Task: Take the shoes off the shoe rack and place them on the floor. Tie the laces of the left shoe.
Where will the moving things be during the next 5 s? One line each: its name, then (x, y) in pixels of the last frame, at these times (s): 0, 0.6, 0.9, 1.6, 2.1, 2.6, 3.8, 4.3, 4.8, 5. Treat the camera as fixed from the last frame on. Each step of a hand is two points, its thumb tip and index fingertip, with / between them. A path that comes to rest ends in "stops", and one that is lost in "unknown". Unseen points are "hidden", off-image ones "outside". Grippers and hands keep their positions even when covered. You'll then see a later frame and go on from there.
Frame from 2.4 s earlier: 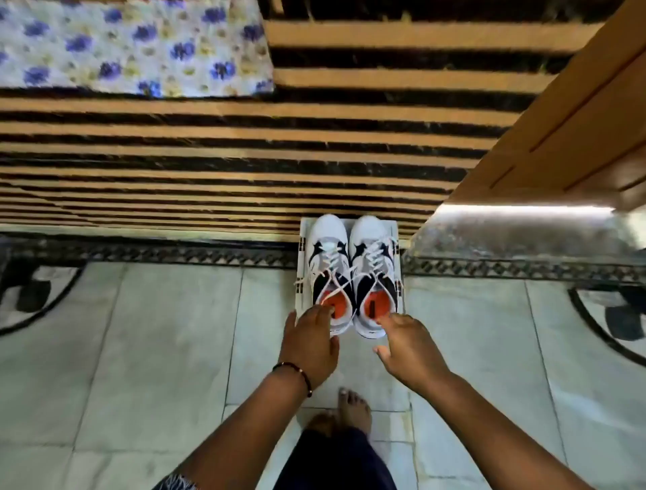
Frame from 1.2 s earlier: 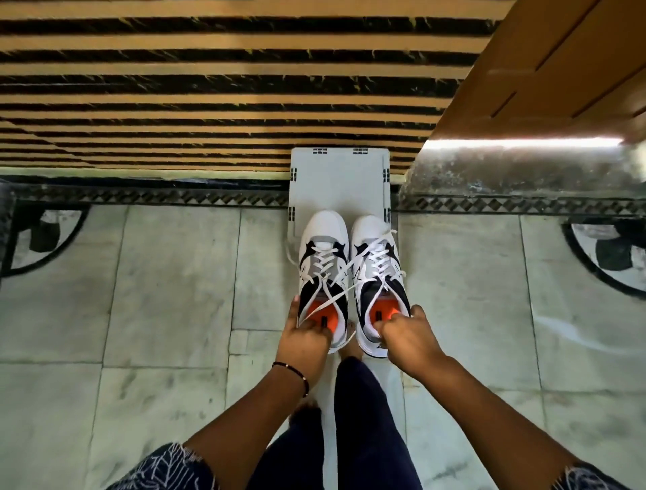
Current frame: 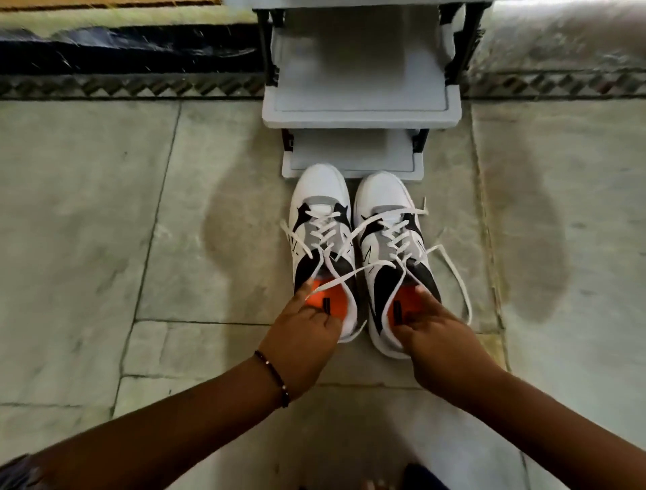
white and black sneaker with orange insole: (323, 255) (314, 280) (318, 277) (309, 279) (305, 291) (317, 302) (316, 306) (314, 301) (317, 292) (319, 291)
white and black sneaker with orange insole: (395, 264) (390, 276) stops
left hand: (315, 345)/(318, 345) (350, 332)/(339, 322) (310, 263)/(305, 242) (309, 306)/(288, 241) (263, 253)/(269, 222) (301, 259)/(322, 254) (300, 261)/(309, 278) (273, 241)/(279, 252) (279, 304)/(258, 284) (313, 320)/(301, 268)
right hand: (431, 355)/(407, 343) (362, 310)/(350, 295) (387, 222)/(402, 202) (315, 284)/(316, 264) (319, 263)/(320, 278) (310, 271)/(319, 295) (317, 260)/(305, 269) (333, 242)/(319, 262) (347, 275)/(371, 249) (333, 311)/(342, 248)

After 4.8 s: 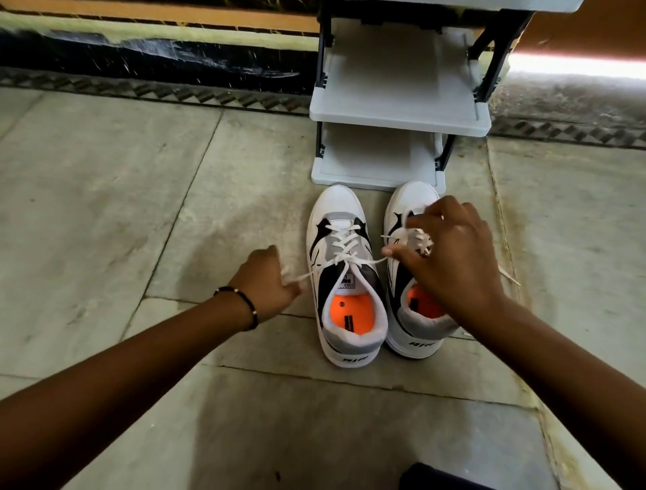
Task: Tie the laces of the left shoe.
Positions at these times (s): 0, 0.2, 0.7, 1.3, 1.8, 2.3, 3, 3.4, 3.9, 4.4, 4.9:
white and black sneaker with orange insole: (344, 274) (346, 274) (340, 264) (338, 263) (330, 262) (329, 264) (330, 258) (331, 261) stops
left hand: (306, 280)/(284, 262) (340, 298)/(331, 248) (329, 258)/(321, 249) (270, 269)/(282, 270) (259, 246)/(275, 249) (259, 255)/(276, 257) (286, 206)/(290, 225) (307, 220)/(324, 219) (323, 249)/(316, 231) (330, 248)/(333, 234) (323, 240)/(320, 240)
right hand: (383, 247)/(407, 228) (362, 288)/(377, 226) (358, 262)/(355, 262) (390, 277)/(387, 271) (381, 263)/(372, 254) (373, 271)/(369, 269) (351, 214)/(345, 222) (347, 224)/(335, 220) (336, 229)/(323, 217) (331, 238)/(320, 235) (334, 245)/(335, 237)

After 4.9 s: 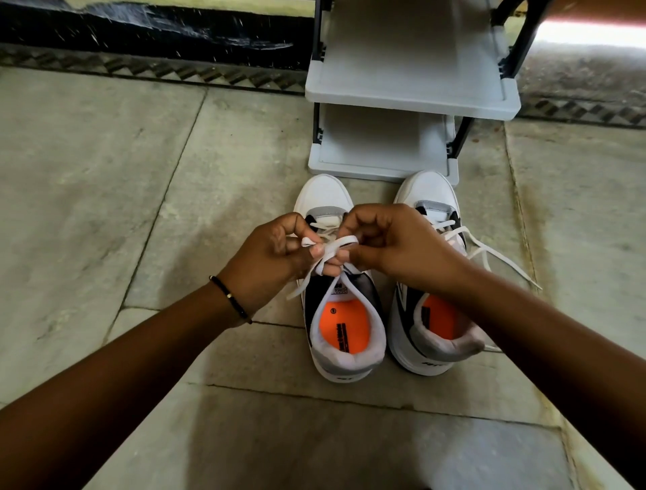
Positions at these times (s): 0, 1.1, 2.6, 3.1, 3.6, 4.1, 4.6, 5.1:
white and black sneaker with orange insole: (337, 278) (335, 278) (317, 297) stops
left hand: (324, 248)/(320, 250) (320, 259)/(314, 250) (324, 273)/(334, 257) (294, 262)/(303, 254) (252, 279)/(257, 283) (250, 282)/(256, 282) (290, 294)/(297, 287) (268, 283)/(284, 288)
right hand: (336, 254)/(337, 244) (345, 249)/(328, 248) (320, 285)/(327, 291) (320, 283)/(325, 288) (380, 290)/(361, 285) (378, 296)/(362, 289) (328, 305)/(328, 287) (369, 305)/(357, 288)

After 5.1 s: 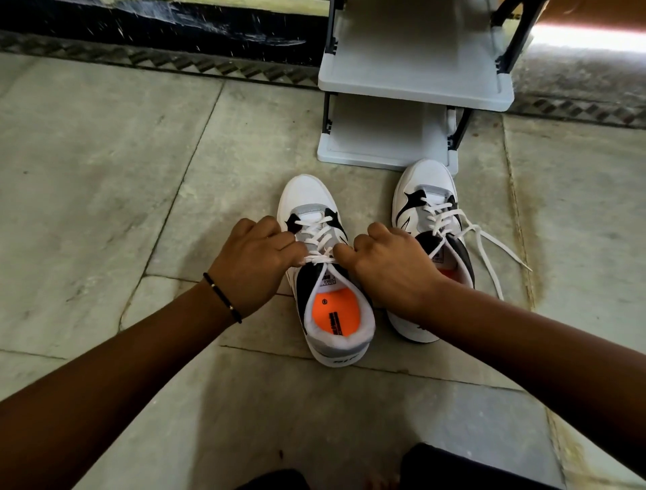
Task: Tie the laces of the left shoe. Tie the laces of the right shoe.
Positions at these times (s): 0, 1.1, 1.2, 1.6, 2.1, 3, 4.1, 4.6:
white and black sneaker with orange insole: (323, 269) (325, 249) stops
white and black sneaker with orange insole: (429, 250) (429, 250) (432, 250) (418, 255) (396, 264) (401, 263) stops
left hand: (281, 250)/(294, 256) (317, 237)/(301, 207) (337, 217)/(327, 190) (421, 290)/(413, 242) (417, 253)/(423, 228) (408, 207)/(408, 223) (420, 232)/(392, 245) (433, 208)/(432, 211)
right hand: (370, 273)/(360, 258) (391, 218)/(388, 215) (436, 201)/(448, 218) (452, 255)/(450, 247) (428, 255)/(425, 234) (424, 214)/(417, 236) (436, 199)/(419, 224) (441, 188)/(425, 209)

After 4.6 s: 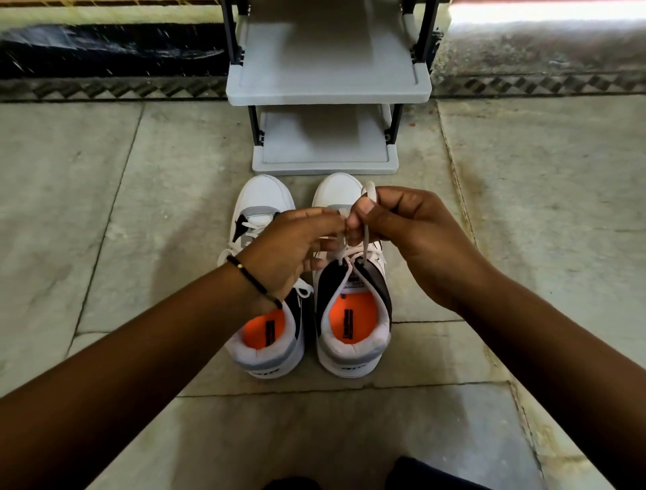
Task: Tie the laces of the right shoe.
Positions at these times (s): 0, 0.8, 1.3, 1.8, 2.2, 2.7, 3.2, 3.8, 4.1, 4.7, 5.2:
left hand: (354, 223)/(356, 226) (220, 174)/(240, 179) (226, 214)/(240, 223) (298, 269)/(306, 273) (285, 262)/(297, 276) (278, 243)/(296, 252) (313, 231)/(308, 260) (331, 217)/(345, 203) (336, 229)/(352, 206) (346, 245)/(342, 226) (344, 245)/(339, 240)
right hand: (358, 202)/(346, 226) (434, 178)/(434, 183) (411, 230)/(420, 226) (365, 271)/(368, 278) (403, 265)/(380, 267) (404, 255)/(383, 260) (380, 230)/(378, 252) (352, 223)/(331, 211) (356, 227)/(336, 209) (350, 244)/(347, 233) (346, 244)/(340, 239)

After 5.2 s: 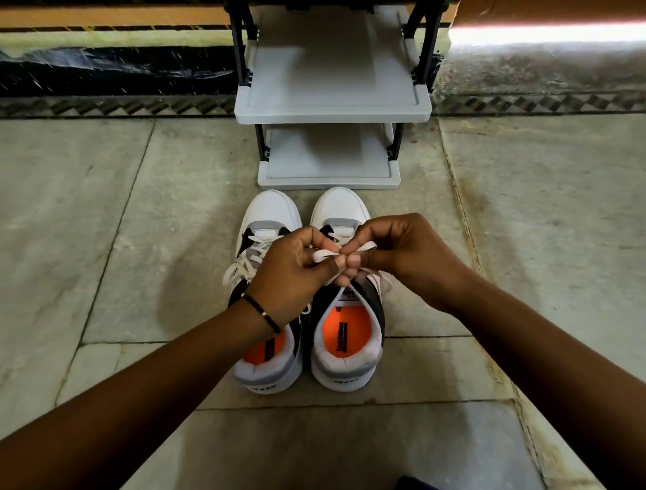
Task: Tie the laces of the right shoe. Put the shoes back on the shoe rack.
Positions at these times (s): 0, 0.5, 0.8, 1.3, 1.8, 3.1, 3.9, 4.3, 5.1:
left hand: (345, 259)/(341, 254) (343, 266)/(352, 250) (356, 274)/(353, 248) (350, 279)/(352, 257) (353, 281)/(355, 252) (336, 260)/(348, 257) (306, 258)/(312, 255) (290, 261)/(288, 264) (296, 340)/(280, 344)
right hand: (348, 259)/(342, 253) (352, 258)/(345, 258) (362, 263)/(348, 268) (355, 268)/(349, 272) (357, 267)/(347, 269) (337, 264)/(347, 253) (400, 277)/(381, 269) (418, 284)/(386, 275) (342, 302)/(352, 316)

